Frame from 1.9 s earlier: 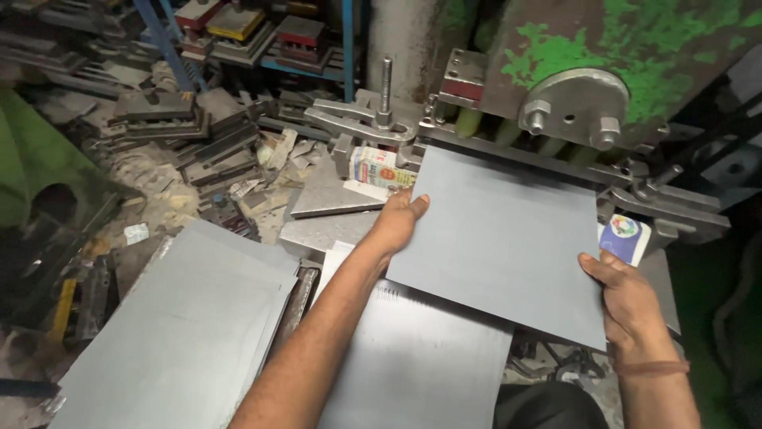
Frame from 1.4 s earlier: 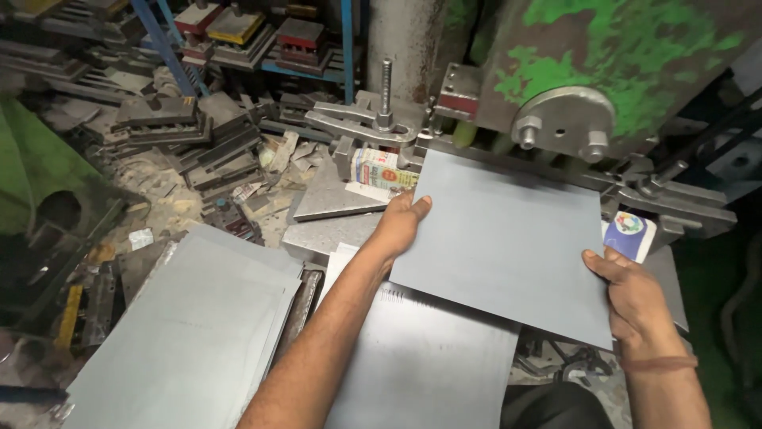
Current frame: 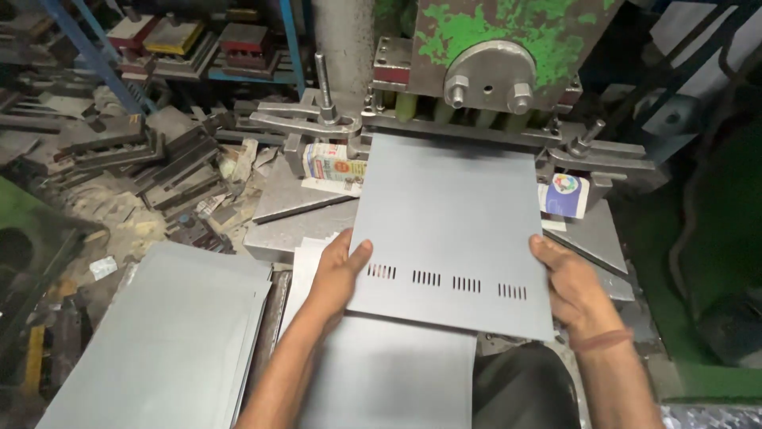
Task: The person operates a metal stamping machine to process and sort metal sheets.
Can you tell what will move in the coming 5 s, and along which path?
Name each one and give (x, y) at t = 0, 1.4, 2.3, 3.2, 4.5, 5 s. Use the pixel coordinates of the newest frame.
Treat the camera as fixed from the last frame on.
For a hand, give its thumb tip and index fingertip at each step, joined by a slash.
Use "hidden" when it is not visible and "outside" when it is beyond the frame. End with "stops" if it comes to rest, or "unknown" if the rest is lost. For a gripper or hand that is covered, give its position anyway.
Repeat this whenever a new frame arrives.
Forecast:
grey metal sheet: (452, 229) (446, 247) hidden (392, 368) stops
grey metal sheet: (155, 346) outside (358, 345) (455, 215) (372, 342) (460, 227)
left hand: (372, 248)/(375, 234) outside (343, 396)/(343, 342) (373, 199)/(386, 197) (343, 244)/(367, 233) (374, 230)/(387, 226)
right hand: (533, 239)/(512, 240) (508, 304)/(514, 287) (427, 356)/(419, 336) (522, 194)/(514, 196) (419, 275)/(439, 258) (541, 230)/(524, 235)

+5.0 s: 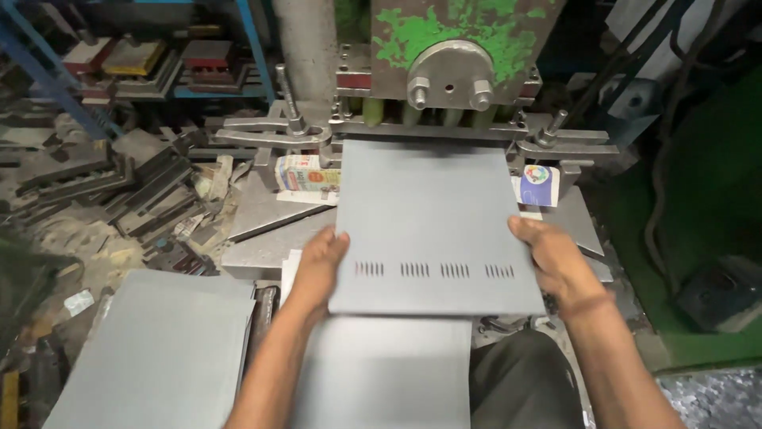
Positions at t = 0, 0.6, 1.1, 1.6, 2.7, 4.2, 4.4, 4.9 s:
grey metal sheet: (431, 224) (424, 216) (419, 265) (413, 316) (382, 359) stops
grey metal sheet: (161, 355) (161, 355) (162, 404) outside (438, 197) (426, 224) (431, 205) (416, 207)
left hand: (346, 235)/(360, 230) (341, 211)/(352, 205) (137, 317)/(119, 305) outside (352, 190)/(363, 191) (340, 252)/(351, 244) (350, 213)/(363, 208) (317, 206)/(315, 188)
right hand: (511, 218)/(496, 224) (499, 200)/(500, 203) unknown

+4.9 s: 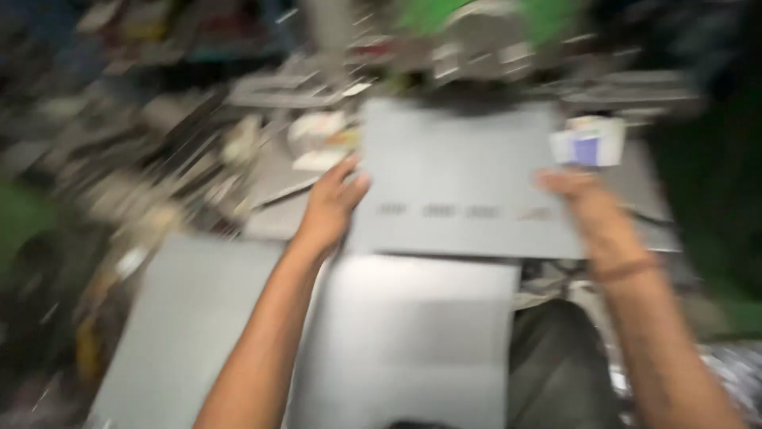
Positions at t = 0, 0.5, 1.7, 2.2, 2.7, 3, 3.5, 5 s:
grey metal sheet: (464, 179) (471, 232) (427, 324) stops
grey metal sheet: (179, 334) (179, 334) (208, 398) (207, 400) (183, 390) (203, 364) (219, 400) (495, 188)
left hand: (354, 175)/(352, 154) outside (321, 417)/(269, 369) (310, 425)/(273, 363) (232, 425)/(218, 352) (230, 389)/(201, 341) outside/(258, 396) (404, 197)/(415, 186)
right hand: (551, 175)/(540, 175) (584, 290)/(572, 290) (530, 350)/(539, 329) (523, 352)/(536, 330) (520, 347)/(533, 328) (515, 341)/(524, 323) (510, 340)/(516, 331) (579, 202)/(556, 204)

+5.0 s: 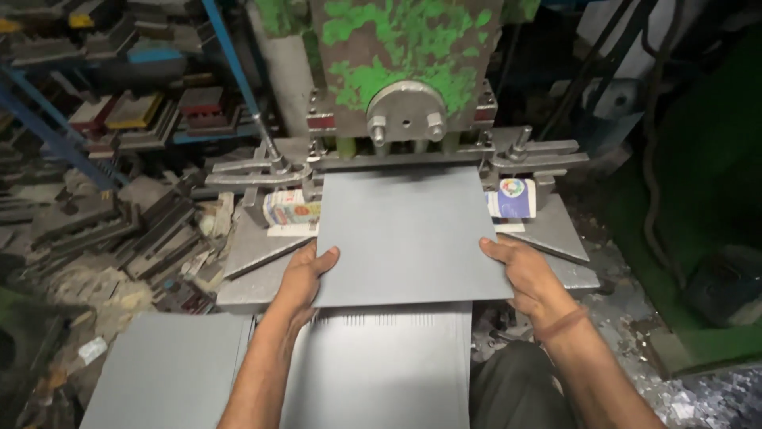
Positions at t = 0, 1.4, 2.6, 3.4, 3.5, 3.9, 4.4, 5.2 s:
grey metal sheet: (408, 236) (336, 383) (424, 223) (328, 337) (334, 374) outside stops
grey metal sheet: (167, 372) (167, 372) (167, 372) outside outside outside (331, 328) (416, 232)
left hand: (337, 251)/(348, 240) (284, 289)/(296, 270) (339, 235)/(344, 224) outside outside outside (244, 366)/(256, 354) (337, 223)/(347, 223)
right hand: (485, 241)/(470, 245) (377, 308)/(386, 251) (479, 229)/(469, 229) (486, 327)/(481, 321) (481, 372)/(484, 353) (486, 372)/(494, 353) (448, 334)/(431, 333) (487, 234)/(476, 236)

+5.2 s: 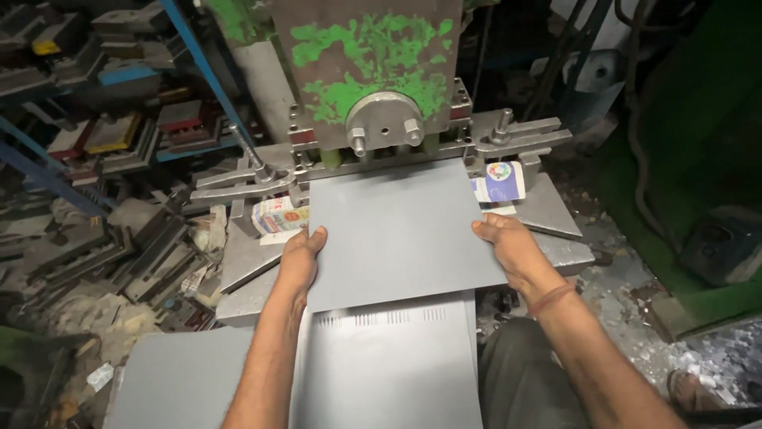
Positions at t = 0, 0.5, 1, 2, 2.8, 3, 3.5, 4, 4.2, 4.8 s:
grey metal sheet: (399, 232) (385, 256) (313, 390) (397, 228) (378, 286) (369, 374) outside stops
grey metal sheet: (179, 381) (179, 381) (179, 381) (179, 381) outside outside (193, 347) (399, 239) (396, 235) (395, 246)
left hand: (323, 230)/(334, 228) (319, 275)/(323, 264) (281, 279)/(291, 263) (321, 241)/(331, 234) outside outside outside (321, 251)/(335, 247) (321, 236)/(333, 232) (321, 272)/(323, 262)
right hand: (474, 225)/(463, 228) (477, 272)/(473, 281) (410, 303)/(417, 308) (458, 226)/(448, 226) (481, 294)/(472, 290) (482, 383)/(483, 361) (420, 355)/(402, 362) (479, 251)/(464, 249) (474, 234)/(461, 239) (474, 282)/(465, 279)

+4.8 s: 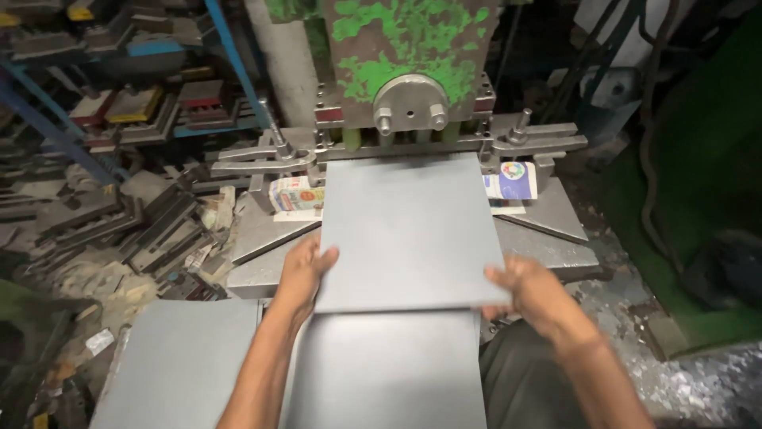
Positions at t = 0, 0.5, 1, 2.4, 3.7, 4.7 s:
grey metal sheet: (407, 232) (344, 316) (415, 217) (393, 366) stops
grey metal sheet: (176, 367) (176, 367) (176, 367) (135, 358) (415, 216) (410, 243)
left hand: (334, 251)/(337, 242) (300, 242)/(305, 215) (342, 223)/(352, 223) (51, 408)/(55, 393) (338, 202)/(346, 204) (334, 262)/(345, 257)
right hand: (485, 271)/(476, 269) (417, 287)/(419, 280) (479, 202)/(471, 211) (429, 316)/(419, 323) (481, 205)/(472, 207) (481, 231)/(468, 242)

